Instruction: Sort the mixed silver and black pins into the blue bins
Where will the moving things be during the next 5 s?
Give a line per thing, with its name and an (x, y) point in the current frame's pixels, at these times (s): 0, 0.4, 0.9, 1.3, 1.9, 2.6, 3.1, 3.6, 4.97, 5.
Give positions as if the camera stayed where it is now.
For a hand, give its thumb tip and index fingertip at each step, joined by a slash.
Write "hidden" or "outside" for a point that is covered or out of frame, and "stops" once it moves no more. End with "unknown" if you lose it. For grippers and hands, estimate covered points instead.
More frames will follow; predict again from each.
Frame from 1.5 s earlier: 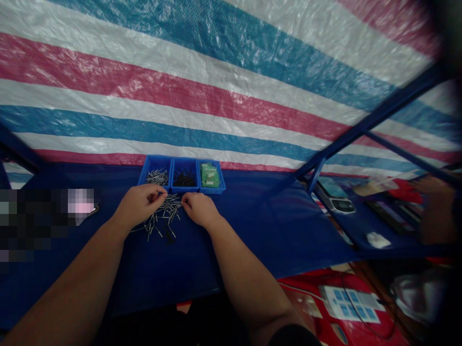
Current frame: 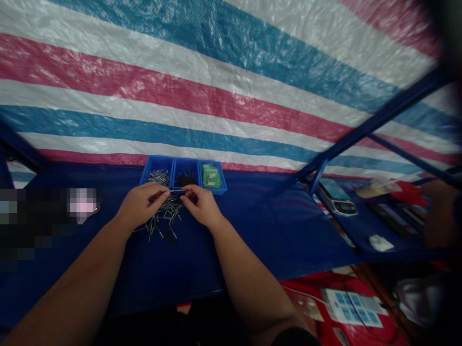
silver pin: (175, 191) (154, 184) hidden hidden hidden hidden hidden hidden hidden hidden
silver pin: hidden hidden hidden hidden (169, 193) (156, 177) hidden hidden hidden hidden
silver pin: hidden hidden hidden hidden hidden hidden (178, 198) (155, 181) hidden hidden
left hand: (168, 194)/(170, 194) (157, 186)/(152, 188) (173, 203)/(174, 200) (170, 194)/(171, 193) (169, 195)/(171, 191) (154, 179)/(150, 174) (175, 201)/(175, 200) (154, 182)/(152, 179) (156, 186)/(156, 184) (158, 187)/(158, 185)
right hand: (182, 198)/(181, 192) (184, 208)/(182, 204) (183, 204)/(182, 204) (181, 202)/(182, 202) (181, 203)/(182, 204) (179, 204)/(181, 206) (183, 198)/(183, 200) (182, 208)/(179, 204) (182, 215)/(177, 212) (182, 214)/(178, 211)

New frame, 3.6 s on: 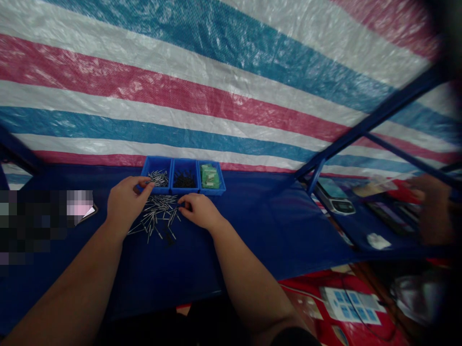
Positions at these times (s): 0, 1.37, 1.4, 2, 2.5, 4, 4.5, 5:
silver pin: hidden hidden hidden (175, 200) (151, 178) hidden hidden hidden
bunch of black pins: (170, 238) (170, 238) (170, 238) (170, 238) (170, 238) (172, 226) (185, 202) (183, 207)
left hand: (153, 183)/(151, 180) (155, 186)/(155, 184) (156, 188)/(157, 186) (172, 201)/(173, 203) (149, 180)/(149, 175) (154, 185)/(155, 185) stops
right hand: (181, 209)/(179, 204) (181, 215)/(176, 212) (181, 215)/(177, 212) (179, 203)/(179, 202) (170, 228)/(169, 227) (171, 228)/(170, 226) (179, 202)/(177, 202) (176, 211)/(176, 206)

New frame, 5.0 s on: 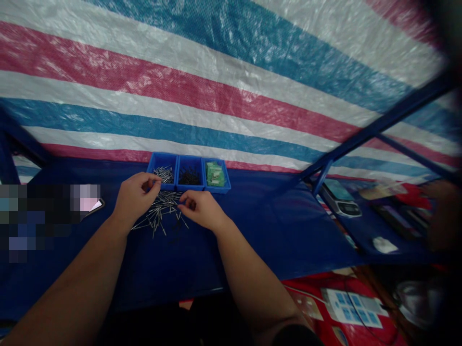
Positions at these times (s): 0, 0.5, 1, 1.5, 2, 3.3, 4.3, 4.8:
bunch of black pins: (188, 204) (180, 223) hidden hidden hidden (181, 217) (187, 178) hidden
right hand: (180, 207)/(181, 203) (183, 229)/(176, 227) (180, 225)/(177, 224) (178, 228)/(177, 226) (178, 214)/(178, 214) (177, 223)/(177, 219) (190, 184)/(189, 178) (177, 245)/(175, 236)

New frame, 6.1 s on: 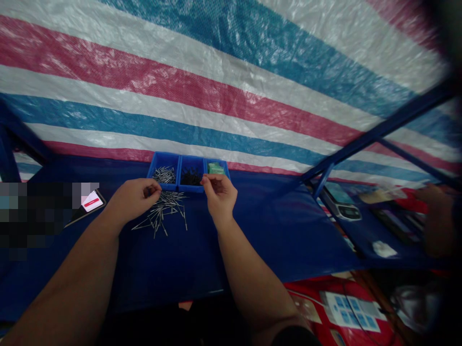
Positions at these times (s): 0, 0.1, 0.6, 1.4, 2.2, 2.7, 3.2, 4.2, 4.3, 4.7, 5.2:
silver pin: hidden hidden hidden hidden hidden (180, 199) (163, 175) hidden hidden hidden hidden
silver pin: hidden hidden hidden hidden hidden hidden hidden (180, 194) (180, 189) (166, 180) hidden
left hand: (159, 193)/(159, 193) (158, 195)/(158, 195) (161, 208)/(164, 204) (163, 207)/(166, 209) (161, 179)/(156, 173) (178, 200)/(181, 198) (163, 179)/(159, 173) (175, 194)/(177, 194) (172, 190)/(174, 188) (166, 184)/(163, 180) (177, 201)/(179, 202)
right hand: (204, 177)/(204, 177) (202, 177)/(202, 176) (179, 222)/(178, 213) (187, 212)/(183, 211) (188, 209)/(184, 208) (186, 203)/(182, 202) (182, 212)/(182, 208) (186, 197)/(185, 192) (185, 198)/(186, 192) (182, 214)/(180, 213) (184, 204)/(184, 202)

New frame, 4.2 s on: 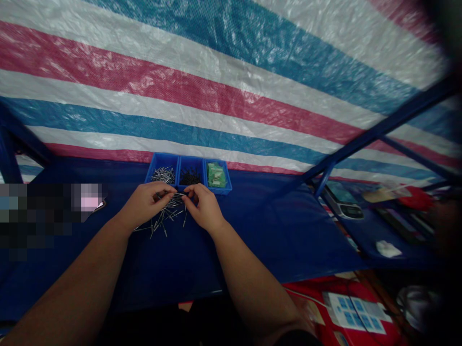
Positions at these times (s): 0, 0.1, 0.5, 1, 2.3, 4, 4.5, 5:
silver pin: (180, 194) (179, 190) (165, 181) hidden hidden hidden hidden hidden
left hand: (174, 195)/(176, 194) (172, 191)/(173, 189) (165, 185)/(163, 181) (177, 201)/(178, 202) (160, 185)/(163, 184) stops
right hand: (185, 197)/(184, 193) (185, 198)/(185, 193) (181, 215)/(179, 213) (184, 204)/(184, 203) (265, 177)/(256, 170) unknown

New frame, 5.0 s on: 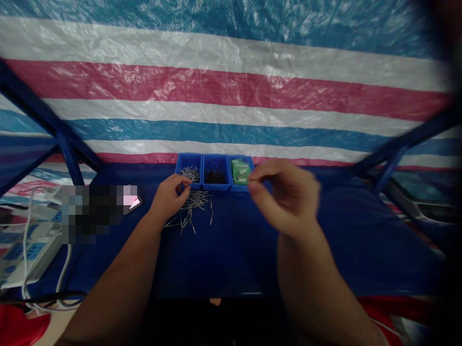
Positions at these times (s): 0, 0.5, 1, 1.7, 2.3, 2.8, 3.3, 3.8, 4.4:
silver pin: (212, 218) (211, 219) (208, 201) (186, 175) hidden hidden hidden hidden hidden
silver pin: hidden hidden hidden hidden (208, 193) (187, 177) hidden hidden hidden
silver pin: hidden hidden hidden hidden hidden hidden (205, 196) (194, 171) hidden
left hand: (188, 187)/(192, 183) (198, 205)/(202, 203) (205, 205)/(208, 203) (182, 178)/(183, 173) (202, 194)/(205, 194) (184, 179)/(186, 178) (200, 200)/(204, 198) (190, 180)/(189, 174) (202, 198)/(205, 198)
right hand: (245, 182)/(241, 179) (218, 217)/(213, 220) (214, 201)/(211, 201) (211, 206)/(210, 200) (214, 197)/(213, 197) (209, 205)/(206, 202) (211, 200)/(210, 200) (217, 188)/(214, 188) (212, 193)/(211, 195)

